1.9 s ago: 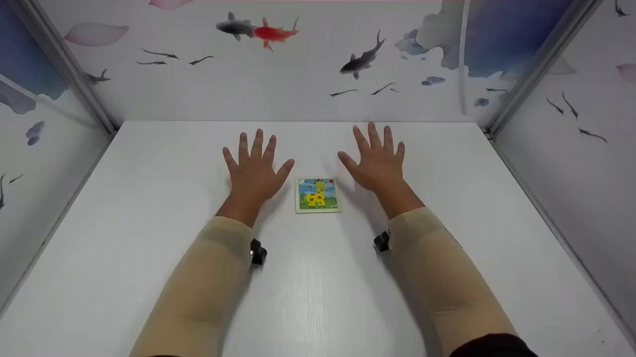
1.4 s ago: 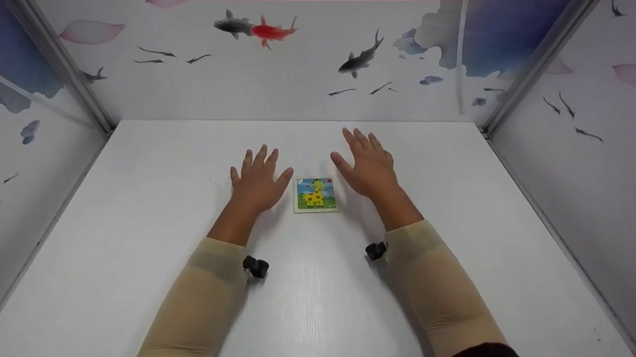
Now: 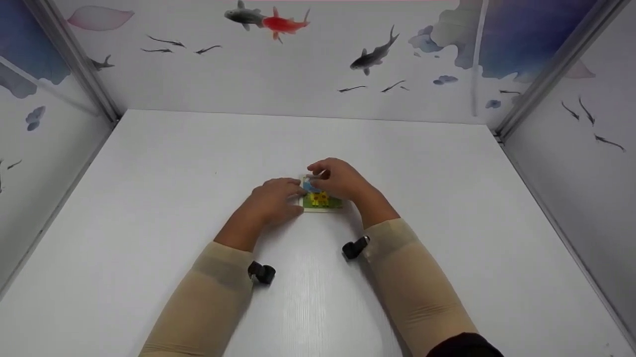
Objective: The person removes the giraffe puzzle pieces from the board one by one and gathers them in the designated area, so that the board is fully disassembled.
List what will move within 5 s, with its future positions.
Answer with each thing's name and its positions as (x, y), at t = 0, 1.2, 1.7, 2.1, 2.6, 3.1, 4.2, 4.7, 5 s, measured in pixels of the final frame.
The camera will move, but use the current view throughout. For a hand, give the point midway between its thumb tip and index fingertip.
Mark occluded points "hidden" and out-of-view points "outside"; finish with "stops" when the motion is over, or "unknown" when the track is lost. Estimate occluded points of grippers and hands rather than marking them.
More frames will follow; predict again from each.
blue sky corner puzzle piece with white patch: (309, 183) (308, 184) (309, 183) (323, 172) (355, 168) (360, 175) hidden hidden (361, 175)
right hand: (314, 178) (313, 186) (316, 178) (330, 166) (363, 162) (367, 168) (331, 165) (320, 181) (319, 188)

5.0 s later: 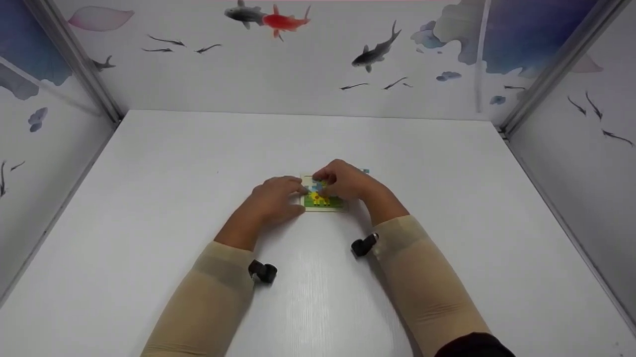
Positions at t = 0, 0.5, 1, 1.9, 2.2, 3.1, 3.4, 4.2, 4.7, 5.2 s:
giraffe head puzzle piece: (322, 183) (321, 184) (322, 181) (363, 161) (377, 164) (383, 174) stops
right hand: (321, 186) (321, 188) (326, 181) (369, 160) (383, 164) (390, 168) (383, 166) (338, 170) (335, 183) (336, 189)

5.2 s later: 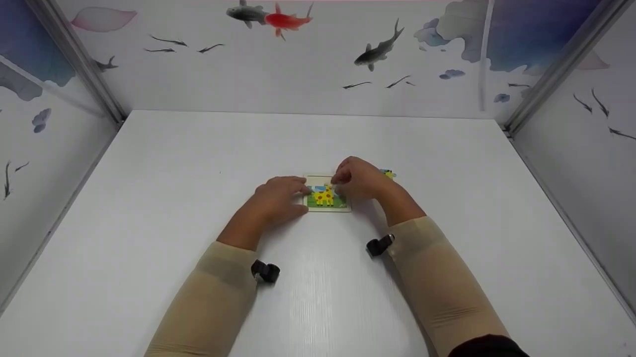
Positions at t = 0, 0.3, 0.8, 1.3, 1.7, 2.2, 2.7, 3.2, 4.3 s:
blue corner puzzle piece with red dot: (339, 180) (338, 180) (338, 180) (337, 179) (337, 179) (344, 177) (394, 164) (406, 173) hidden
right hand: (339, 189) (339, 189) (340, 178) (342, 179) (344, 181) (351, 177) (398, 167) (412, 174) (365, 169)

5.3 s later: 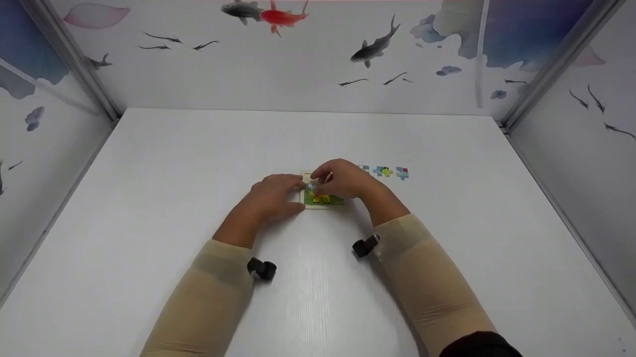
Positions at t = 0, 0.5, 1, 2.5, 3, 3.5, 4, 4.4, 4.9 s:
blue and green giraffe tail puzzle piece: (312, 188) (311, 188) (312, 188) (311, 188) (311, 187) (311, 188) (323, 177) (350, 171) (365, 184)
right hand: (317, 186) (317, 191) (318, 192) (316, 191) (316, 191) (317, 187) (330, 176) (357, 172) (373, 183)

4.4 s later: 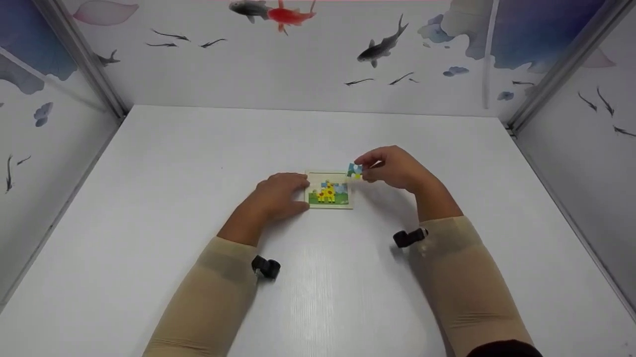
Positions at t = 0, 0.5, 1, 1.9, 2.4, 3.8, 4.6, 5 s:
blue and green giraffe tail puzzle piece: (356, 171) (370, 184) (371, 185) hidden hidden hidden (371, 188) (371, 188)
yellow giraffe body puzzle piece: (328, 189) (328, 189) (328, 189) (328, 189) (328, 189) (327, 186) (354, 176) (389, 179)
right hand: (363, 172) (378, 183) (380, 182) (339, 179) (334, 188) (333, 188) (360, 178) (392, 179)

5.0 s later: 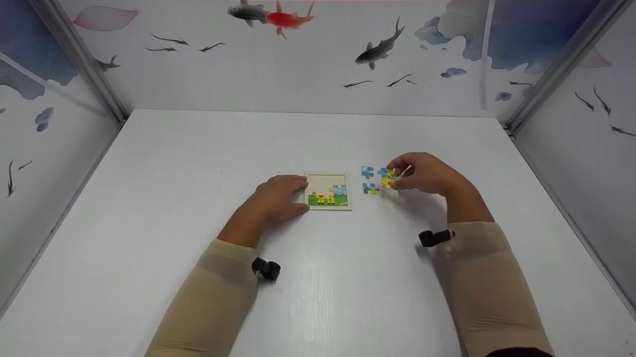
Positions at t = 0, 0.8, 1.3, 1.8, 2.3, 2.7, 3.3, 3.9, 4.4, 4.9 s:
light blue and green edge puzzle piece: (340, 189) (340, 189) (340, 189) (340, 189) (340, 189) (340, 189) (339, 189) (341, 188) (369, 175) (407, 179)
right hand: (391, 180) (397, 190) (387, 186) (354, 183) (344, 188) (344, 192) (343, 194) (345, 192) (372, 179) (408, 180)

